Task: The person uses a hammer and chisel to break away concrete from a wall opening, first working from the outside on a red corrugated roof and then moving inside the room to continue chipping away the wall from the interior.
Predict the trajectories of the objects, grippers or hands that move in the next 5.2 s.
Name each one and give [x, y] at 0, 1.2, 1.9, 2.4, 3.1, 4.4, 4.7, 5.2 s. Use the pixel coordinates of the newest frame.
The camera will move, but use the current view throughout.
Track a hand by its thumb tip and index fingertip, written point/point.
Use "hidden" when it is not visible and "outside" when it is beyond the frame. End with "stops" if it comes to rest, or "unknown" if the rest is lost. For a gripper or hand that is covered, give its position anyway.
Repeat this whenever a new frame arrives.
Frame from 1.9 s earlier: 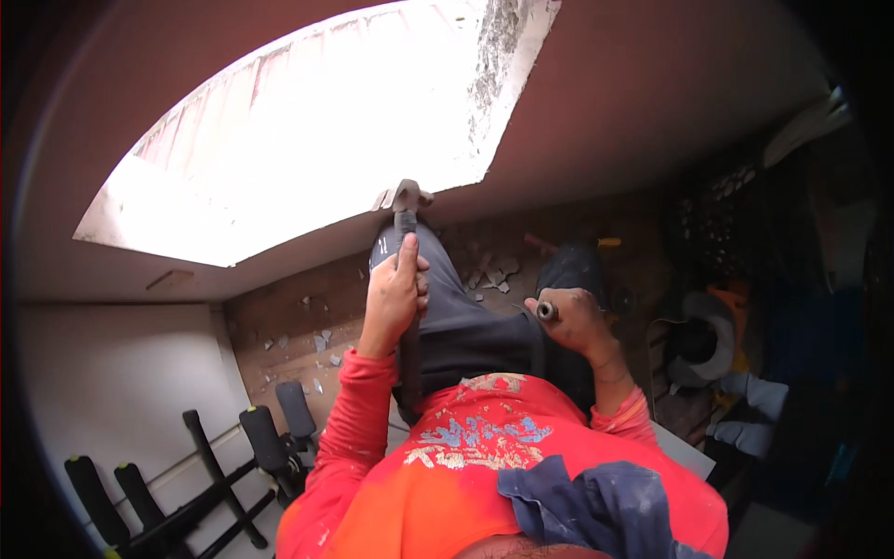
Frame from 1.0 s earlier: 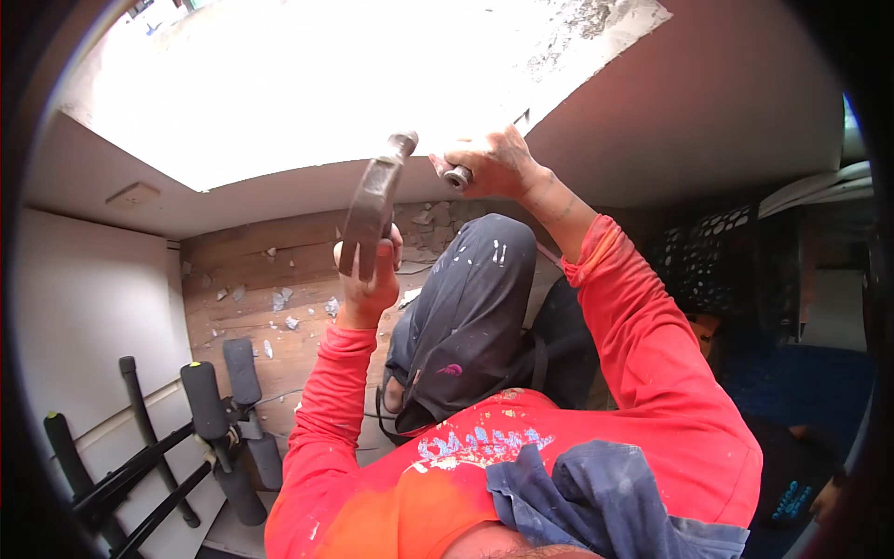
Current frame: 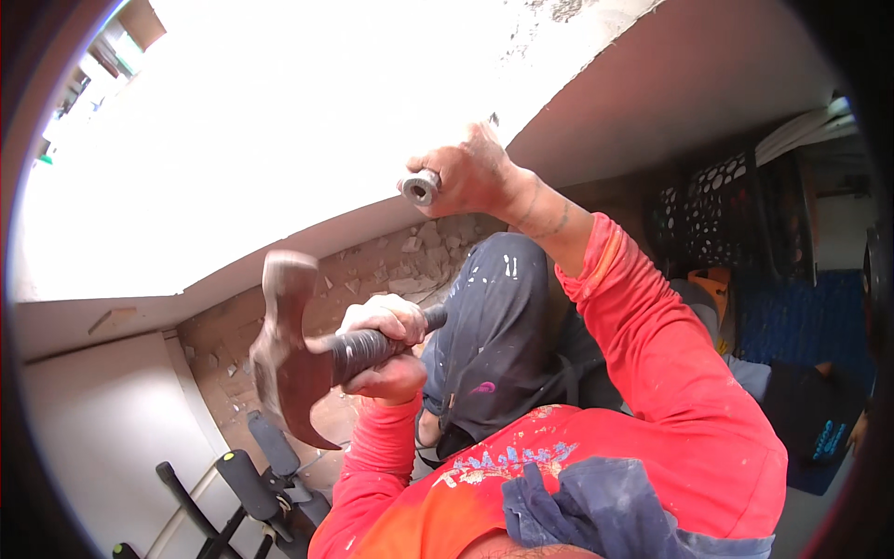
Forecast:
claw hammer with black wrapped handle: [349, 352] [321, 257] [328, 159] [259, 142] [296, 200] [341, 199] [347, 220] [283, 226]
steel chisel: [447, 164] [426, 112] [456, 76] [454, 75] [445, 95] [446, 107] [443, 115] [412, 149]
left hand: [343, 378]/[400, 326] [297, 249]/[352, 273] [311, 99]/[349, 172] [227, 89]/[311, 136] [284, 164]/[359, 204] [296, 184]/[362, 221] [289, 202]/[364, 234] [236, 209]/[323, 232]
right hand: [415, 181]/[416, 177] [348, 164]/[386, 121] [421, 67]/[424, 73] [423, 72]/[429, 76] [418, 89]/[424, 92] [417, 108]/[421, 109] [417, 112]/[422, 112] [386, 138]/[398, 141]

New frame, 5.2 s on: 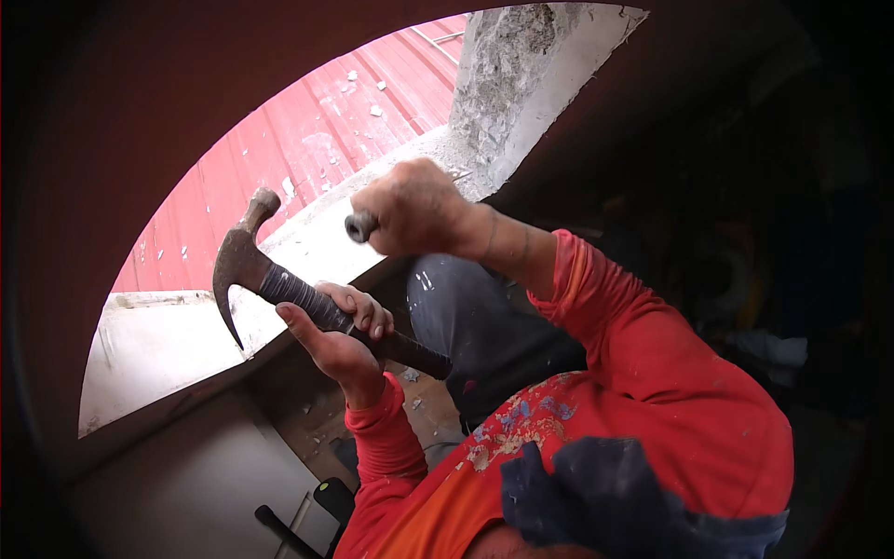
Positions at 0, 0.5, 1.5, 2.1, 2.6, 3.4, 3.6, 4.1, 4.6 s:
claw hammer with black wrapped handle: [314, 307] [322, 292] [354, 279] [395, 269] [346, 320] [401, 326] [379, 317] [550, 225] [566, 263]
steel chisel: [397, 208] [425, 158] [435, 192] [445, 185] [429, 224] [437, 217] [543, 260] hidden hidden
left hand: [275, 307]/[346, 302] [287, 292]/[353, 300] [314, 266]/[377, 276] [362, 261]/[405, 287] [312, 311]/[371, 317] [372, 313]/[418, 330] [404, 331]/[397, 355] [550, 247]/[528, 239] [570, 269]/[566, 263]
right hand: [373, 206]/[383, 205] [396, 161]/[401, 165] [411, 182]/[421, 188] [422, 182]/[430, 187] [404, 228]/[412, 223] [414, 229]/[418, 223] [509, 267]/[523, 266] [651, 253]/[652, 249] [632, 275]/[635, 274]

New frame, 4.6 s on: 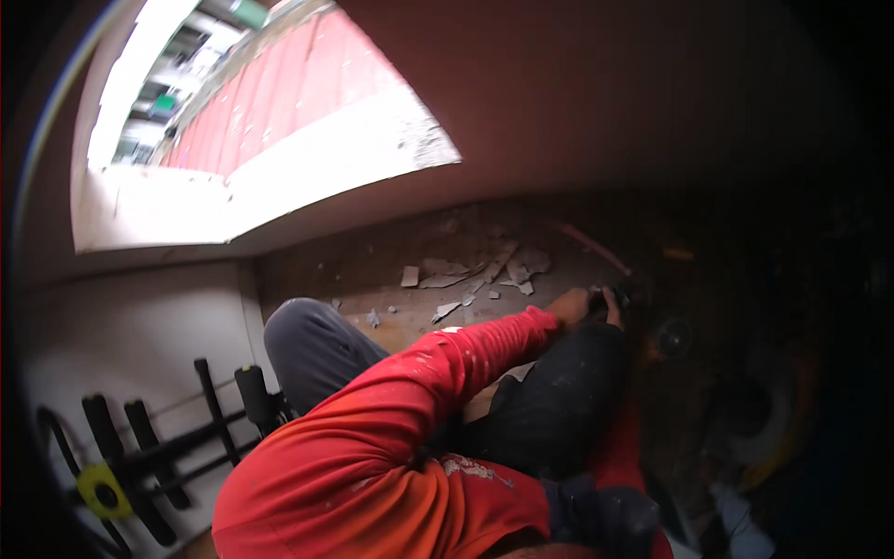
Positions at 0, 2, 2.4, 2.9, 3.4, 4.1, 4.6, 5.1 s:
claw hammer with black wrapped handle: [603, 298] hidden hidden hidden hidden hidden [597, 269] [598, 283]
left hand: [596, 306]/[598, 297] [453, 152]/[452, 107] [429, 122]/[434, 93] [403, 153]/[411, 125] [438, 174]/[437, 128] [431, 172]/[432, 152] [395, 109]/[381, 99] [393, 123]/[407, 107]
right hand: [672, 354]/[676, 354] [658, 328]/[659, 331] [656, 322]/[656, 325] [647, 317]/[646, 320] [644, 309]/[643, 313] [628, 298]/[626, 302] [597, 265]/[602, 263] [584, 276]/[598, 280]

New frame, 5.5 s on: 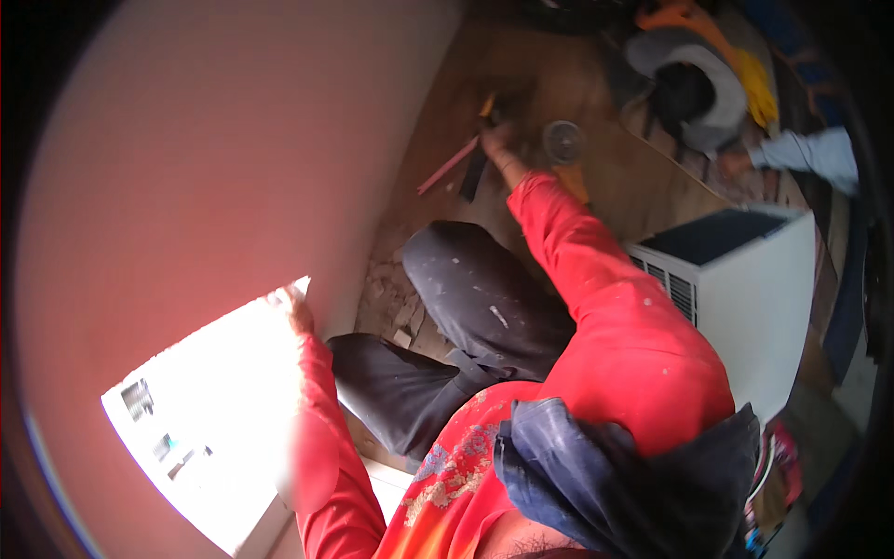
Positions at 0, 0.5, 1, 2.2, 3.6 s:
claw hammer with black wrapped handle: [486, 143] hidden hidden [416, 151] hidden
left hand: [296, 289]/[282, 279] [285, 278]/[266, 276] [282, 267]/[266, 257] [279, 324]/[260, 310] [228, 313]/[222, 303]
right hand: [476, 121]/[493, 126] [462, 101]/[479, 93] [436, 108]/[438, 93] [419, 209]/[420, 198] unknown

